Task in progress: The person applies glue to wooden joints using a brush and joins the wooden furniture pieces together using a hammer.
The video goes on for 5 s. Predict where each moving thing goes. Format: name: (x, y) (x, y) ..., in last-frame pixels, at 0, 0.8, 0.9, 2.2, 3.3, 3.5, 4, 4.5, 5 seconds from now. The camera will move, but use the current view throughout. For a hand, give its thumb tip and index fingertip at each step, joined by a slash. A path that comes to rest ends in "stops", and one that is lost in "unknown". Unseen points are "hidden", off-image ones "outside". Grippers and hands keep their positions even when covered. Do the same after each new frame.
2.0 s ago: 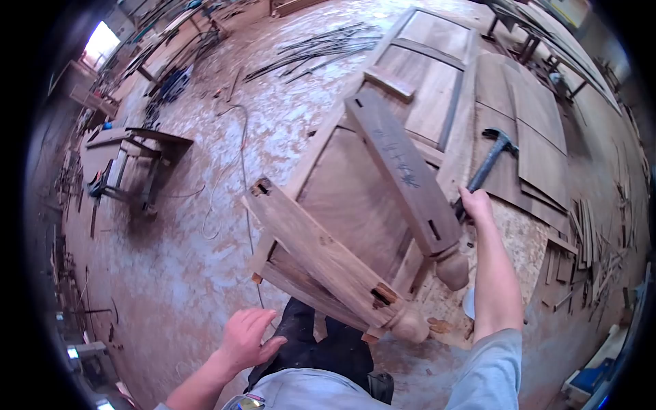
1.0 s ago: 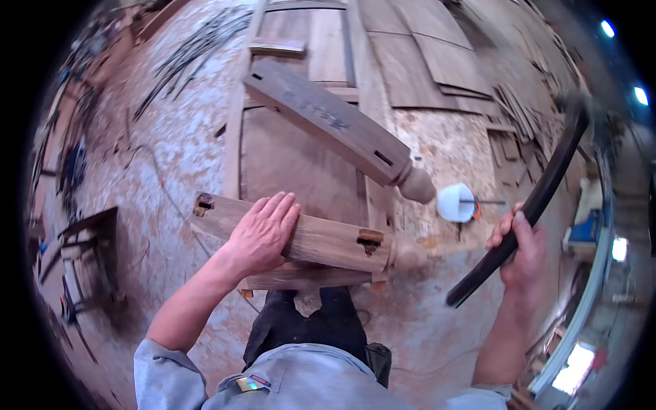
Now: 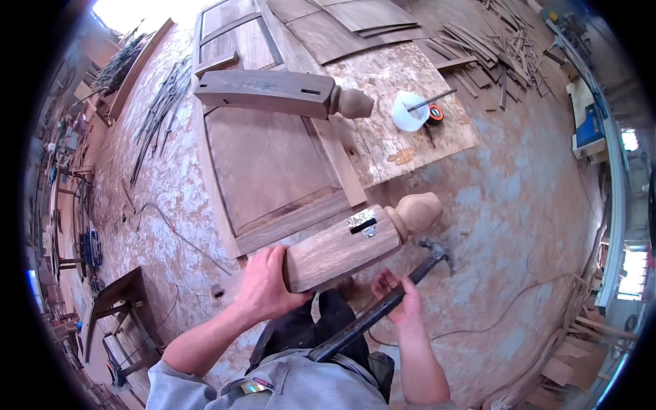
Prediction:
black claw hammer: (395, 297) (358, 286) (358, 285) (362, 274) (415, 313) (442, 292) (423, 212) (443, 140) (425, 140)
light brown wooden post with turned knob: (326, 256) (337, 273) (338, 272) (342, 269) (339, 278) (302, 256) (277, 210) (304, 202) (314, 189)
left hand: (306, 294)/(284, 247) (321, 281)/(313, 257) (320, 280)/(314, 255) (315, 266)/(318, 253) (306, 295)/(299, 261) (264, 280)/(252, 233) (237, 234)/(227, 190) (280, 209)/(268, 168) (305, 172)/(291, 128)
right hand: (404, 273)/(388, 270) (382, 267)/(369, 256) (379, 266)/(369, 255) (378, 258)/(376, 253) (446, 286)/(439, 295) (464, 267)/(464, 272) (418, 228)/(428, 229) (443, 159)/(443, 147) (449, 114)/(450, 113)

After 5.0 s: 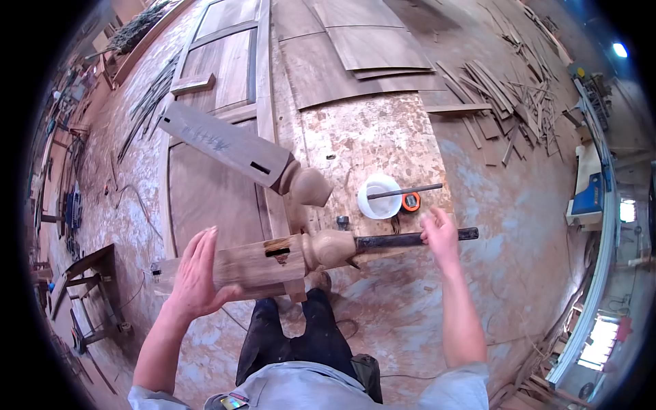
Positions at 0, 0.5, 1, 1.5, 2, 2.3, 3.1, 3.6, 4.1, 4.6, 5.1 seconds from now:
white plastic glue cup: (379, 197) (382, 197) (342, 211) (163, 264) (124, 266) (114, 266) (113, 275) (116, 272) (123, 271) (220, 223) (383, 178)
thin dark glue brush: (405, 191) (408, 191) (376, 231) (188, 279) (196, 299) (249, 299) (157, 301) (262, 298) (260, 315) (369, 319) (408, 182)
left hand: (233, 278)/(219, 235) (368, 194)/(358, 200) (306, 212)/(290, 225) (132, 277)/(132, 288) (102, 277)/(106, 286) (93, 278)/(98, 287) (94, 286)/(99, 295) (95, 282)/(101, 290) (100, 282)/(105, 290) (172, 231)/(169, 241) (372, 177)/(358, 185)
right hand: (422, 216)/(427, 209) (415, 185)/(410, 189) (376, 239)/(382, 235) (195, 280)/(196, 280) (198, 303)/(202, 302) (252, 304)/(254, 301) (155, 308)/(157, 308) (260, 305)/(265, 305) (246, 301)/(247, 300) (406, 338)/(409, 332) (414, 172)/(411, 179)

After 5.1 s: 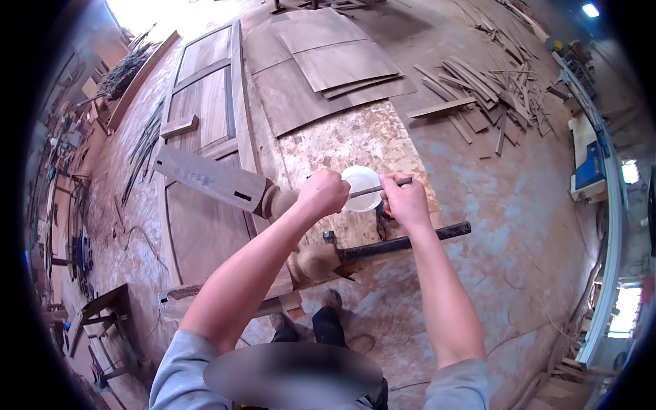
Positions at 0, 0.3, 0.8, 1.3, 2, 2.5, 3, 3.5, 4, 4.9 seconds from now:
black claw hammer: (395, 245) (395, 245) (395, 245) (395, 245) (395, 245) (395, 245) (395, 245) (383, 246) (385, 246) (428, 338)
light brown wooden post with turned knob: (261, 287) (261, 287) (261, 287) (243, 290) (250, 301) (271, 360) (274, 349) (279, 347) stops
left hand: (343, 189)/(333, 198) (345, 184)/(339, 201) (247, 316)/(259, 322) (200, 320)/(224, 311) (201, 313)/(196, 292) (237, 369)/(234, 349) (246, 355)/(243, 336) (251, 357)/(244, 332) stops
right hand: (382, 177)/(381, 185) (392, 174)/(392, 185) (342, 287)/(337, 243) (315, 304)/(300, 259) (311, 344)/(311, 303) (343, 346)/(340, 312) (373, 267)/(369, 238) (374, 262)/(366, 239) (377, 254)/(370, 241) (413, 347)/(420, 338)

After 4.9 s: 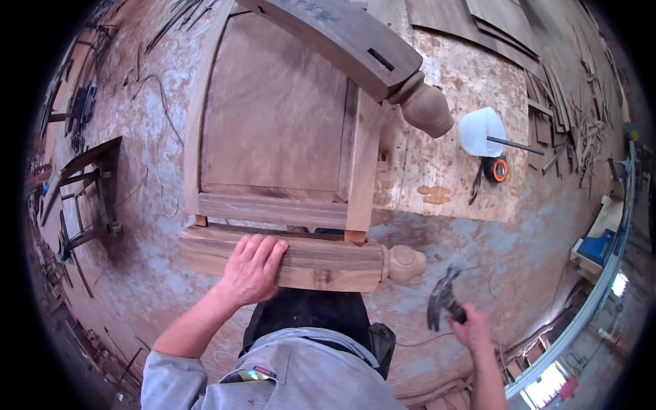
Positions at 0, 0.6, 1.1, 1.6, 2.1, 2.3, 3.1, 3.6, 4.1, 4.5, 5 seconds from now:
black claw hammer: (458, 313) (415, 301) (416, 300) (415, 305) (412, 291) (404, 301) (353, 366) (316, 339) (283, 318) (273, 314) (204, 315)
light brown wooden post with turned knob: (299, 261) (300, 262) (300, 261) (301, 260) (292, 257) (288, 255) (286, 257) (306, 256) (308, 251) (308, 251) (292, 251)
left hand: (275, 278)/(283, 242) (275, 280)/(283, 242) (274, 278)/(282, 242) (275, 275)/(282, 240) (274, 267)/(280, 236) (275, 268)/(281, 236) (272, 267)/(289, 236) (270, 274)/(304, 262) (268, 271)/(301, 260) (268, 269)/(299, 258) (243, 270)/(248, 264)
right hand: (449, 319)/(460, 313) (388, 310)/(394, 302) (389, 308)/(394, 301) (389, 312)/(392, 307) (390, 303)/(394, 294) (379, 308)/(388, 299) (347, 354)/(351, 350) (353, 348)/(342, 340) (317, 324)/(301, 316) (313, 322)/(300, 313) (214, 315)/(211, 309)

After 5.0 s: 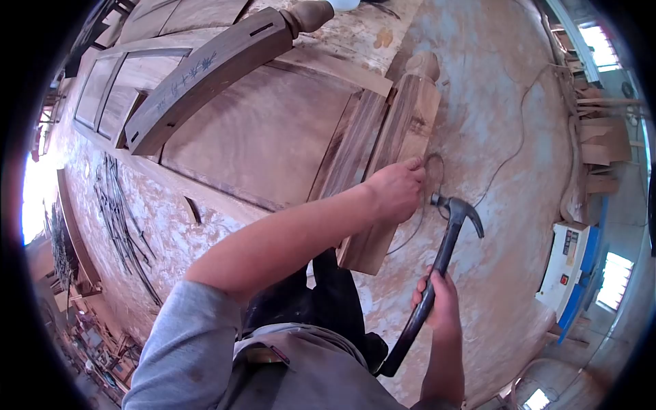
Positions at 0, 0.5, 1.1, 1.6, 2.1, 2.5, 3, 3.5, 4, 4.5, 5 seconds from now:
black claw hammer: (433, 285) (405, 312) (387, 323) (399, 323) (411, 319) (418, 320) (396, 320) (375, 316) (408, 252) (428, 228) (443, 213)
light brown wooden post with turned knob: (398, 164) (396, 167) (396, 171) (394, 169) (384, 157) stops
left hand: (401, 210)/(396, 205) (391, 229)/(394, 216) (388, 228)/(390, 216) (386, 227)/(385, 215) (333, 149)/(332, 101) (317, 149)/(312, 104) (315, 147)/(310, 103) stops
right hand: (436, 269)/(429, 271) (412, 304)/(396, 305) (401, 311)/(382, 315) (411, 311)/(394, 314) (431, 303)/(416, 304) (437, 301)/(421, 304) (405, 298)/(391, 307) (380, 302)/(366, 311) (417, 226)/(401, 238) (439, 197)/(423, 209) (454, 184)/(440, 194)

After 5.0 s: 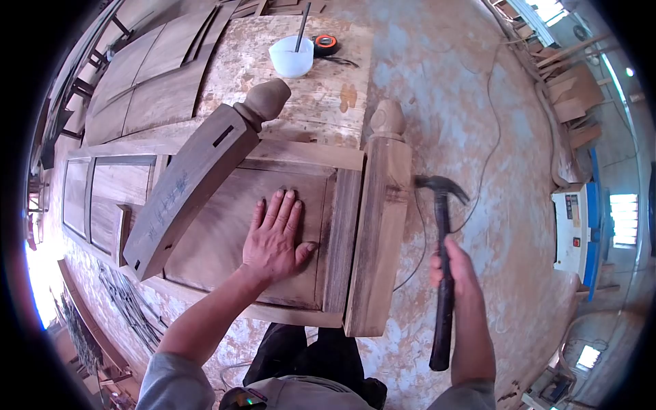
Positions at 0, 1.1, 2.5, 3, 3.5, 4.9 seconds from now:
black claw hammer: (446, 264) (420, 257) (441, 258) (434, 323) (433, 363) (426, 342)
right hand: (450, 234)/(439, 248) (425, 236)/(417, 247) (447, 234)/(433, 247) (441, 305)/(427, 318) (442, 346)/(429, 356) (434, 321)/(419, 335)

